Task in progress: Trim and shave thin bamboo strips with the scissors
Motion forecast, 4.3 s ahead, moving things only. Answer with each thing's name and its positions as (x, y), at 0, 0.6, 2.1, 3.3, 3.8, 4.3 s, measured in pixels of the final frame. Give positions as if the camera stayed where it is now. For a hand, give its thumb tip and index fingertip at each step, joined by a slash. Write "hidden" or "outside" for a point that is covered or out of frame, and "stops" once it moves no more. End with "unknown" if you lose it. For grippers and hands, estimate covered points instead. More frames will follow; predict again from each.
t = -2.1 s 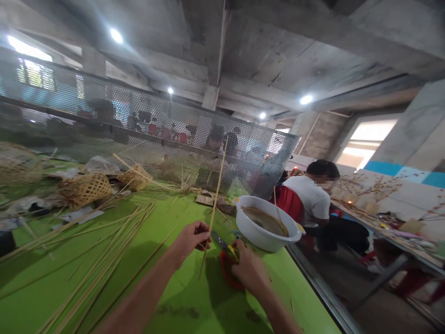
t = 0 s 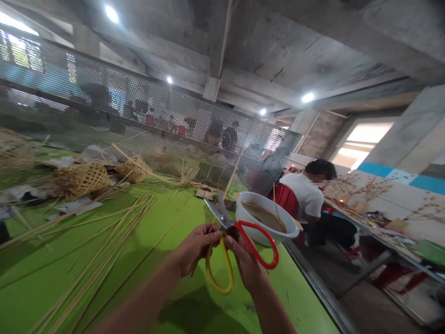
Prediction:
red and yellow handled scissors: (233, 238) (253, 231) (259, 251) (252, 251) (250, 258) (251, 260)
thin bamboo strip: (222, 202) (240, 212) (241, 212) (241, 220) stops
left hand: (225, 235)/(222, 237) (222, 229)/(220, 239) (216, 233)/(218, 238) (216, 238)/(218, 245) stops
right hand: (226, 238)/(223, 228) (245, 220)/(235, 218) (241, 246)/(247, 258) (235, 246)/(240, 259) stops

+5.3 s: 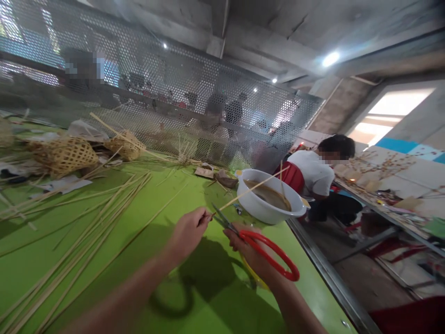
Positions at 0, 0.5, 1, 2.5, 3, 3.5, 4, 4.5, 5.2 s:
red and yellow handled scissors: (247, 238) (254, 228) (243, 241) (242, 244) (249, 235) stops
thin bamboo strip: (246, 192) (238, 195) (243, 193) (226, 190) (234, 186) (233, 189) (237, 195) (246, 197) (247, 201)
left hand: (211, 217)/(209, 225) (211, 216)/(209, 224) (210, 215)/(208, 223) (209, 218)/(213, 213) (211, 218)/(215, 214) (211, 218)/(216, 215) (210, 220)/(215, 218) (210, 216)/(215, 212) (210, 218)/(211, 218)
right hand: (231, 227)/(238, 240) (235, 224)/(240, 238) (227, 230)/(235, 244) (226, 231)/(235, 245) (229, 228)/(236, 240) (230, 230)/(237, 243) (238, 223)/(246, 236) (239, 227)/(245, 238) (232, 226)/(237, 238)

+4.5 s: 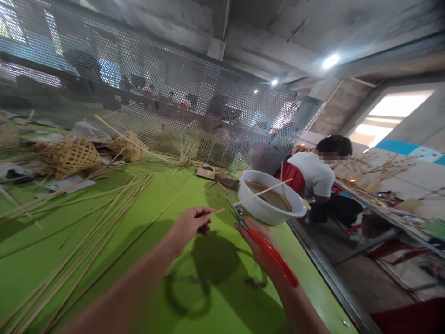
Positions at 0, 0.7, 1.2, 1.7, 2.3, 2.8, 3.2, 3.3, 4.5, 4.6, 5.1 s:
red and yellow handled scissors: (254, 237) (252, 236) (253, 231) (255, 229) (254, 231) (246, 241) (249, 234) (248, 238) (250, 239) (244, 248) (249, 240)
thin bamboo strip: (247, 199) (248, 202) (244, 197) (241, 196) (242, 188) (240, 191) (238, 187) (238, 186) (242, 183) (236, 189) (240, 187)
right hand: (240, 227)/(247, 239) (234, 226)/(239, 238) (237, 222)/(242, 230) (241, 220)/(239, 217) (235, 225)/(235, 226) (232, 232)/(232, 238) (232, 228)/(229, 229) (231, 229)/(228, 230) (229, 231)/(227, 228) (227, 235)/(224, 232) (231, 231)/(229, 230)

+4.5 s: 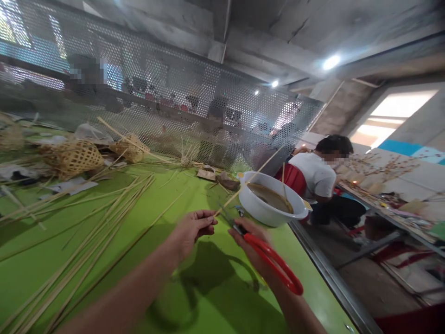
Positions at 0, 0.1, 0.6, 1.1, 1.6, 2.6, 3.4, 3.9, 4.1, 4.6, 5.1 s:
red and yellow handled scissors: (252, 240) (246, 249) (251, 242) (254, 237) (250, 246) (256, 238) (256, 239) (247, 254) (255, 239) (253, 242) (248, 250)

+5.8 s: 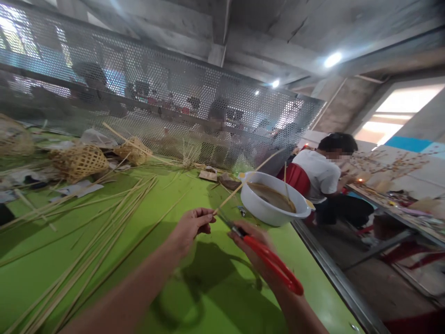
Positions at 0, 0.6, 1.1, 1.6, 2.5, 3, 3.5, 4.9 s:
red and yellow handled scissors: (251, 241) (247, 230) (242, 237) (250, 237) (265, 236) (269, 235) (273, 233) (233, 256)
thin bamboo strip: (244, 183) (195, 169) (262, 186) (200, 172) (216, 194) (228, 210) (244, 234) (178, 273)
left hand: (215, 219)/(214, 216) (221, 216)/(214, 218) (223, 227)/(221, 229) (221, 235)/(224, 234) (215, 218)/(219, 211) (224, 219)/(230, 215) (245, 241)/(252, 229) (203, 231)/(210, 221)
right hand: (233, 233)/(232, 228) (230, 217)/(225, 215) (223, 224)/(223, 225) unknown

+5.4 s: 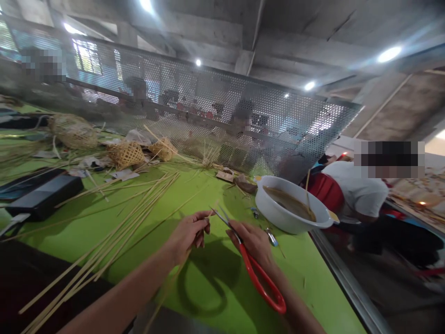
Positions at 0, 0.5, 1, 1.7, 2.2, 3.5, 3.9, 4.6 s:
red and yellow handled scissors: (243, 250) (249, 243) (260, 235) (255, 239) (256, 240) (255, 243) (253, 243) (260, 238)
thin bamboo strip: (183, 262) (182, 272) (181, 271) (181, 272) (184, 268) stops
right hand: (229, 231)/(226, 224) (235, 229)/(232, 230) (239, 227)/(238, 232) (236, 231)/(236, 236) (235, 231)/(237, 238) (235, 232)/(236, 240) (234, 233)/(236, 241) (238, 229)/(238, 236)

